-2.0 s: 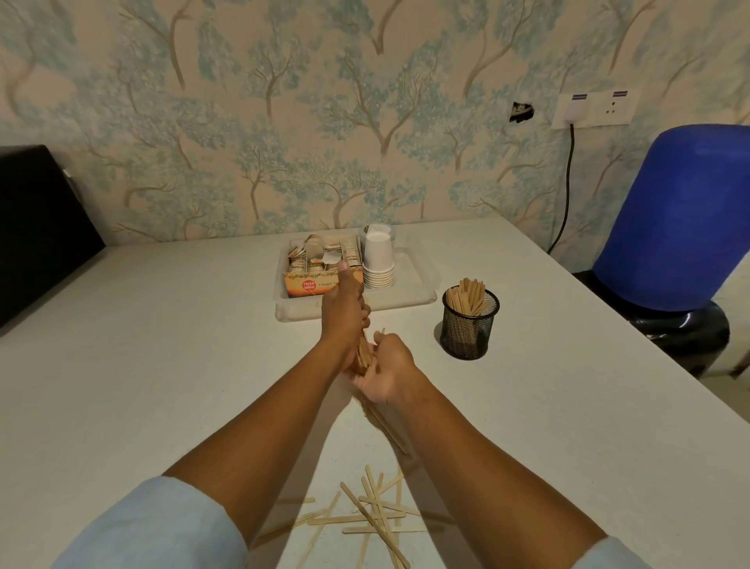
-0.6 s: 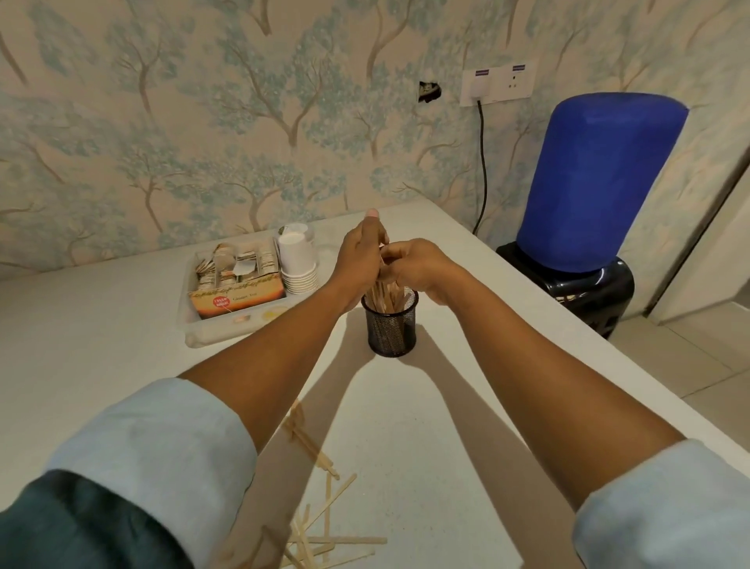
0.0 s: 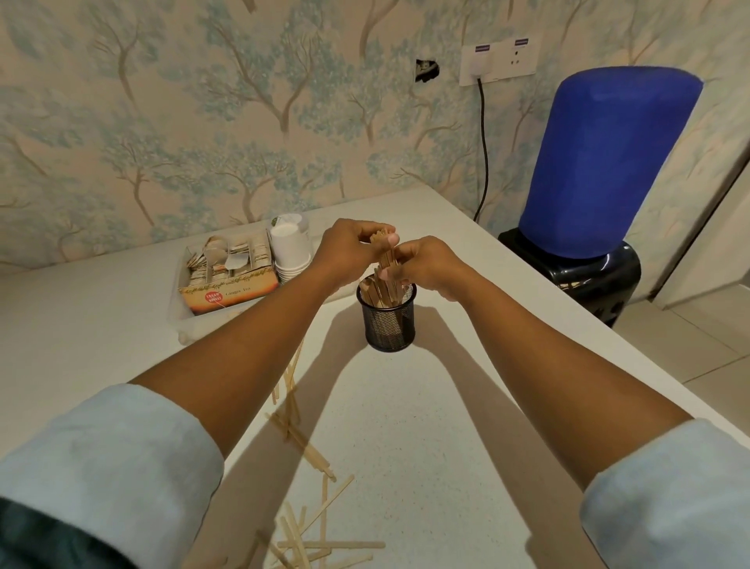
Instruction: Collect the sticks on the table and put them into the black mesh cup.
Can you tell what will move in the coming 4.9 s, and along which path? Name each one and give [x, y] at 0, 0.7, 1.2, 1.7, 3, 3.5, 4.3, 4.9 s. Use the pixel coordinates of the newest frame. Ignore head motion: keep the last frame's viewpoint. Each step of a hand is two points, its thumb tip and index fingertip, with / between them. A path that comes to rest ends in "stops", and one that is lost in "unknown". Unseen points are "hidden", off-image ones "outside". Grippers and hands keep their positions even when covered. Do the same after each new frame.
bunch of wooden sticks: [386, 260] [388, 278] [385, 286] hidden hidden hidden hidden hidden
bunch of wooden sticks: [300, 439] [300, 439] [300, 439] [300, 439] [272, 424] [276, 423] [281, 400] [295, 334]
left hand: [395, 237]/[393, 232] [399, 267]/[391, 264] [381, 279]/[381, 265] [335, 284]/[337, 279] [260, 416]/[269, 381] [259, 426]/[264, 398] [242, 405]/[252, 396] [292, 335]/[296, 333]
right hand: [382, 276]/[383, 268] [392, 288]/[400, 272] [392, 284]/[394, 266] [344, 299]/[344, 298] [272, 462]/[286, 404] [304, 422]/[315, 396] [328, 397]/[328, 386] [314, 331]/[309, 325]

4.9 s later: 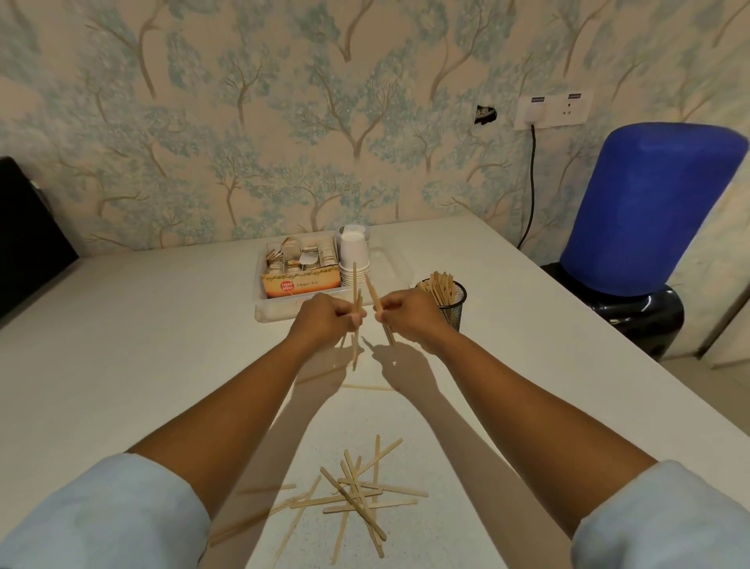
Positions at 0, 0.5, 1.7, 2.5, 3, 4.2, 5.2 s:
bunch of wooden sticks: [367, 313] [416, 266] hidden hidden hidden hidden hidden
bunch of wooden sticks: [354, 496] [354, 496] [354, 496] [354, 496] [358, 491] [341, 442] [339, 429]
left hand: [359, 318]/[362, 318] [408, 267]/[413, 267] [395, 279]/[398, 270] [331, 450]/[333, 373] [314, 476]/[326, 377] [287, 494]/[278, 407] [325, 423]/[314, 410]
right hand: [378, 316]/[374, 311] [409, 265]/[411, 265] [420, 286]/[419, 276] [372, 449]/[350, 391] [353, 442]/[355, 382] [368, 483]/[353, 379] [365, 398]/[360, 385]

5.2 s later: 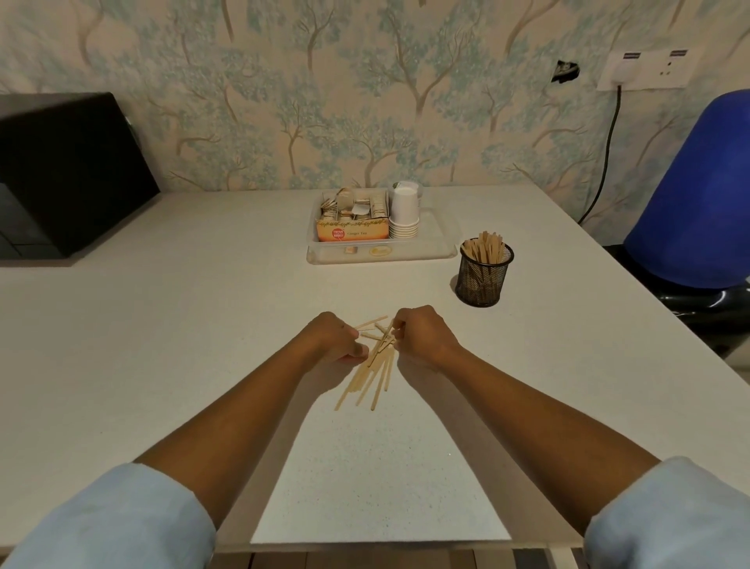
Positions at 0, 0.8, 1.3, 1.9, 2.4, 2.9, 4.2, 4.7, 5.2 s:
bunch of wooden sticks: [374, 363] [383, 345] [386, 338] [399, 337] [391, 332] [391, 325] [449, 241] [498, 205] [487, 245]
left hand: [362, 353]/[354, 343] [365, 345]/[360, 336] [377, 345]/[384, 320] [376, 340]/[388, 331] [358, 334]/[368, 326] [354, 322]/[362, 320] [444, 249]/[447, 252] [491, 216]/[496, 212] [479, 236]/[476, 222]
right hand: [401, 338]/[398, 327] [383, 354]/[407, 344] [406, 347]/[403, 341] [423, 343]/[416, 333] [424, 337]/[424, 332] [418, 333]/[425, 324] [459, 252]/[455, 255] [490, 218]/[496, 214] [502, 242]/[499, 235]

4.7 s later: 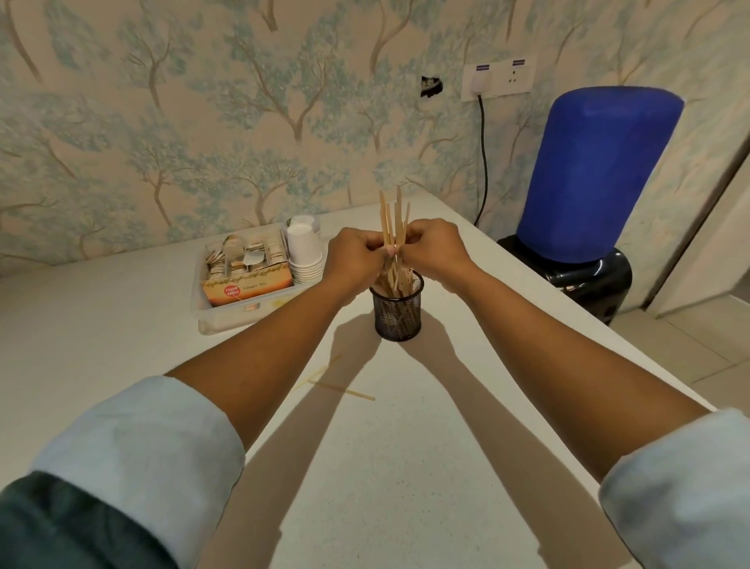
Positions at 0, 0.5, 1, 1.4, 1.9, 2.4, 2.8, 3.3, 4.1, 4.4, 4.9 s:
bunch of wooden sticks: [394, 238] [394, 279] hidden hidden hidden hidden hidden hidden hidden hidden hidden
small bunch of wooden sticks: [329, 384] [329, 384] [329, 384] [319, 378] [303, 393] [295, 399] [296, 396] [306, 374] [335, 335] [349, 309] [378, 241]
left hand: [391, 248]/[395, 242] [384, 270]/[379, 254] [342, 306]/[344, 299] [308, 387]/[292, 361] [285, 399]/[294, 393] [256, 405]/[268, 400] [250, 407]/[264, 412] [258, 385]/[262, 388] [327, 337]/[331, 337] [343, 305]/[347, 303] [374, 247]/[375, 239]
right hand: [390, 252]/[396, 246] [409, 272]/[404, 263] [341, 302]/[340, 297] [335, 389]/[336, 373] [317, 382]/[313, 369] [324, 383]/[326, 378] [322, 385]/[329, 381] [333, 392]/[337, 381] [332, 338]/[333, 338] [348, 308]/[341, 304] [380, 256]/[375, 247]

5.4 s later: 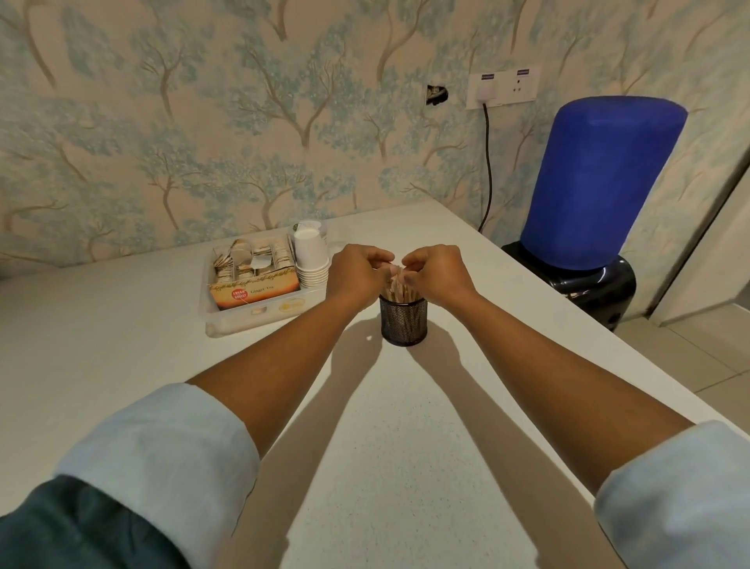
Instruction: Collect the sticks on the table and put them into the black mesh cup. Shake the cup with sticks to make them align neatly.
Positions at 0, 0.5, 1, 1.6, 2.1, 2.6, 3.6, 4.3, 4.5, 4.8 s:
black mesh cup: [403, 316] [403, 316] [407, 317] [365, 306] [324, 335] [314, 347] [328, 335] [323, 340] [325, 347] [323, 347]
left hand: [395, 267]/[391, 256] [368, 280]/[364, 273] [371, 318]/[383, 294] [300, 367]/[280, 350] stops
right hand: [405, 272]/[405, 261] [402, 274]/[442, 261] [384, 329]/[410, 294] [337, 322]/[373, 282] [303, 355]/[331, 302] [296, 352]/[333, 310] [306, 351]/[351, 303] [299, 353]/[345, 304] [302, 360]/[346, 309] [301, 359]/[345, 307]

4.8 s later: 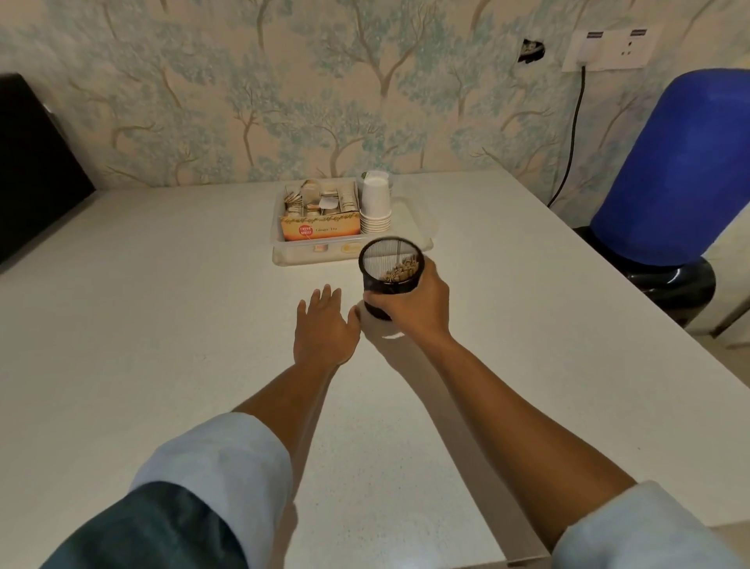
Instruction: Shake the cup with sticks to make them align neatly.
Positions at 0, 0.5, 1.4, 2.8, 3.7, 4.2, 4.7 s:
black mesh cup: [390, 278] [396, 283] [391, 282] [385, 269] [380, 274] [383, 266] [391, 243]
right hand: [364, 290]/[409, 250] [369, 296]/[413, 256] [365, 286]/[410, 251] [357, 284]/[403, 240] [355, 293]/[394, 244] [354, 282]/[399, 240] [360, 264]/[412, 223]

